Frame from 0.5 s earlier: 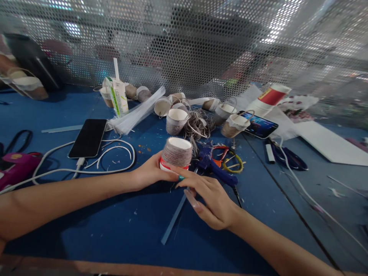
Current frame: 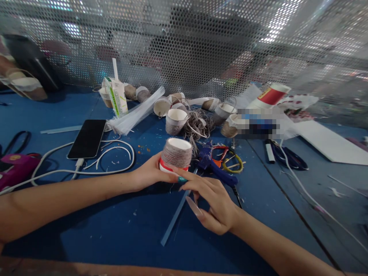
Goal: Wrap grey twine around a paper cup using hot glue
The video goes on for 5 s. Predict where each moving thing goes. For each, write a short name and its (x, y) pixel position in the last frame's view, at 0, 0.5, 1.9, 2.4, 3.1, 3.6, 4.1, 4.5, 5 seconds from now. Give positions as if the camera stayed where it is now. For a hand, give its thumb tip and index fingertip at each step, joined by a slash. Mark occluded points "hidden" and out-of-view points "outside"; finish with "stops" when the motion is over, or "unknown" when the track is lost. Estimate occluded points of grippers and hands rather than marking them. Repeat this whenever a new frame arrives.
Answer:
twine-wrapped red and white paper cup: (176, 156) (176, 158) (177, 159) (174, 154) (175, 153) (178, 164) (184, 168) (169, 142) (167, 141)
blue hot glue gun: (207, 161) (207, 161) (207, 161) (207, 161) (210, 163) (206, 161) (212, 158) (214, 158) (224, 156)
left hand: (183, 181)/(182, 161) (183, 182)/(182, 162) (180, 182)/(187, 163) (182, 170)/(184, 158) (181, 169)/(181, 154) (165, 165)/(177, 144) (178, 179)/(178, 152) (173, 157)/(169, 140) (170, 150)/(174, 145)
right hand: (193, 204)/(182, 195) outside/(202, 254) (204, 187)/(192, 183) (207, 164)/(213, 150) (215, 175)/(217, 168) (212, 169)/(214, 160) (221, 169)/(216, 160) (225, 168)/(229, 147) (219, 171)/(216, 159)

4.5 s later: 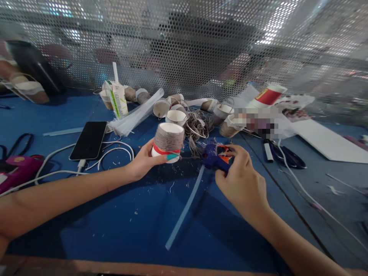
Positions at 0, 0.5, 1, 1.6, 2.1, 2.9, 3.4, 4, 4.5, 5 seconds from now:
twine-wrapped red and white paper cup: (168, 143) (166, 142) (171, 150) (172, 151) stops
blue hot glue gun: (213, 157) (222, 156) (231, 177) (230, 177) (229, 178) (226, 188) (219, 193) (217, 194) (218, 194) (221, 193)
left hand: (172, 157)/(168, 141) (170, 150)/(173, 145) (172, 172)/(178, 153) (170, 173)/(180, 161) (174, 174)/(182, 157) (178, 171)/(182, 157) (179, 171)/(182, 156) (179, 174)/(181, 156) (180, 173)/(182, 157) (178, 171)/(181, 157)
right hand: (224, 167)/(227, 147) (217, 170)/(215, 159) (215, 183)/(217, 169) unknown

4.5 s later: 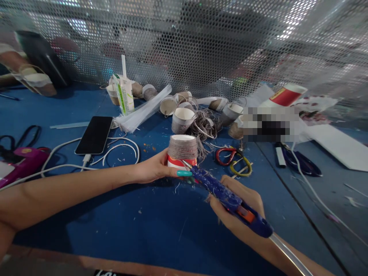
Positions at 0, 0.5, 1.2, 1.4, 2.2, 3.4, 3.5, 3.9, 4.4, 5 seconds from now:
twine-wrapped red and white paper cup: (182, 153) (182, 152) (180, 150) (180, 150) (177, 144) (180, 146) (181, 147) (182, 149) (180, 145) (185, 151)
blue hot glue gun: (228, 199) (231, 198) (236, 194) (236, 194) (231, 164) stops
grey twine strand: hidden hidden hidden hidden (194, 167) hidden hidden (204, 159) (201, 156) (204, 156)
left hand: (188, 174)/(190, 158) (186, 172)/(189, 157) (181, 167)/(186, 155) (181, 167)/(187, 154) (181, 159)/(180, 147) (183, 162)/(186, 154) (184, 162)/(187, 154) (181, 160)/(185, 152) (170, 139)/(187, 154) (176, 157)/(189, 160)
right hand: (213, 191)/(222, 203) (216, 189)/(227, 203) (219, 188)/(230, 202) (219, 189)/(230, 202) (220, 170)/(238, 170) (184, 188)/(195, 169) (186, 185)/(194, 175) (215, 167)/(218, 174) (212, 172)/(216, 157) (235, 194)/(230, 184)

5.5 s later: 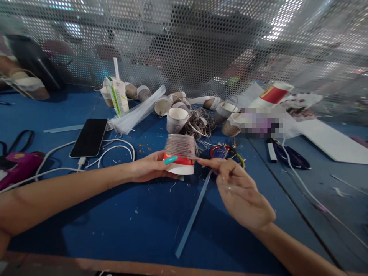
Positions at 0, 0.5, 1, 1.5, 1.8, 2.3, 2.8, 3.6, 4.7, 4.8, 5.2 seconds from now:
twine-wrapped red and white paper cup: (179, 154) (179, 157) (178, 156) (177, 156) (178, 158) (177, 157) (178, 157) (194, 183) (185, 168) (185, 169) (183, 165)
left hand: (173, 162)/(185, 159) (180, 173)/(186, 156) (182, 176)/(183, 152) (183, 176)/(183, 154) (183, 183)/(184, 157) (185, 180)/(183, 157) (185, 177)/(175, 154) (185, 183)/(189, 168) (185, 189)/(192, 172) (185, 193)/(192, 173) (184, 186)/(191, 168)
right hand: (224, 181)/(224, 182) (210, 200)/(210, 198) (217, 197)/(217, 198) (219, 199)/(214, 201) (202, 204)/(199, 202) (205, 203)/(203, 204) (181, 206)/(185, 201) (182, 196)/(207, 153) (190, 184)/(213, 153) (189, 185)/(210, 154) (189, 185)/(207, 150)

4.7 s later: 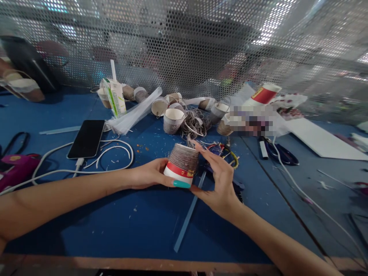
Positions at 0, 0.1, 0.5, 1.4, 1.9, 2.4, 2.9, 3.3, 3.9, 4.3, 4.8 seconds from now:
twine-wrapped red and white paper cup: (182, 166) (182, 166) (180, 163) (173, 151) (163, 138) (171, 147) (171, 147) (171, 147) (172, 151) (172, 152) (171, 147)
blue hot glue gun: (214, 156) (214, 156) (214, 156) (214, 156) (214, 156) (215, 157) (216, 161) (227, 152) (224, 186) stops
left hand: (182, 185)/(188, 170) (182, 189)/(189, 171) (181, 183)/(187, 166) (172, 169)/(179, 155) (163, 147)/(168, 145) (174, 163)/(178, 150) (175, 162)/(177, 151) (175, 163)/(177, 151) (178, 170)/(179, 154) (179, 172)/(181, 158) (177, 164)/(180, 152)
right hand: (187, 181)/(207, 150) (186, 182)/(204, 151) (186, 182)/(202, 148) (188, 178)/(191, 155) (192, 181)/(190, 177) (214, 161)/(223, 157) (222, 173)/(222, 165) (225, 160)/(224, 158) (212, 185)/(213, 179) (212, 183)/(210, 179) (210, 183)/(210, 184)

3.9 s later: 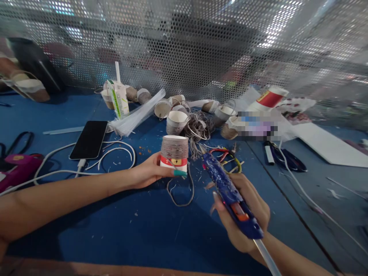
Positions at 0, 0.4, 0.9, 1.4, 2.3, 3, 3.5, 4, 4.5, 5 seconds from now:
blue hot glue gun: (230, 195) (232, 193) (230, 194) (235, 194) (239, 196) (225, 204) (224, 207) (224, 208) (225, 209) (229, 209)
left hand: (181, 175)/(182, 158) (182, 177)/(184, 162) (180, 168)/(183, 156) (181, 176)/(183, 160) (180, 175)/(181, 158) (183, 179)/(185, 164) (185, 186)/(186, 164) (184, 187)/(185, 166) (185, 187)/(187, 166) (183, 184)/(187, 166)
right hand: (216, 192)/(217, 186) (216, 189)/(214, 185) (214, 190)/(214, 191) (216, 188)/(217, 187) (217, 187)/(215, 187) (208, 199)/(213, 205) (206, 196)/(212, 202) (209, 196)/(215, 204) (211, 198)/(218, 206) (212, 197)/(220, 208)

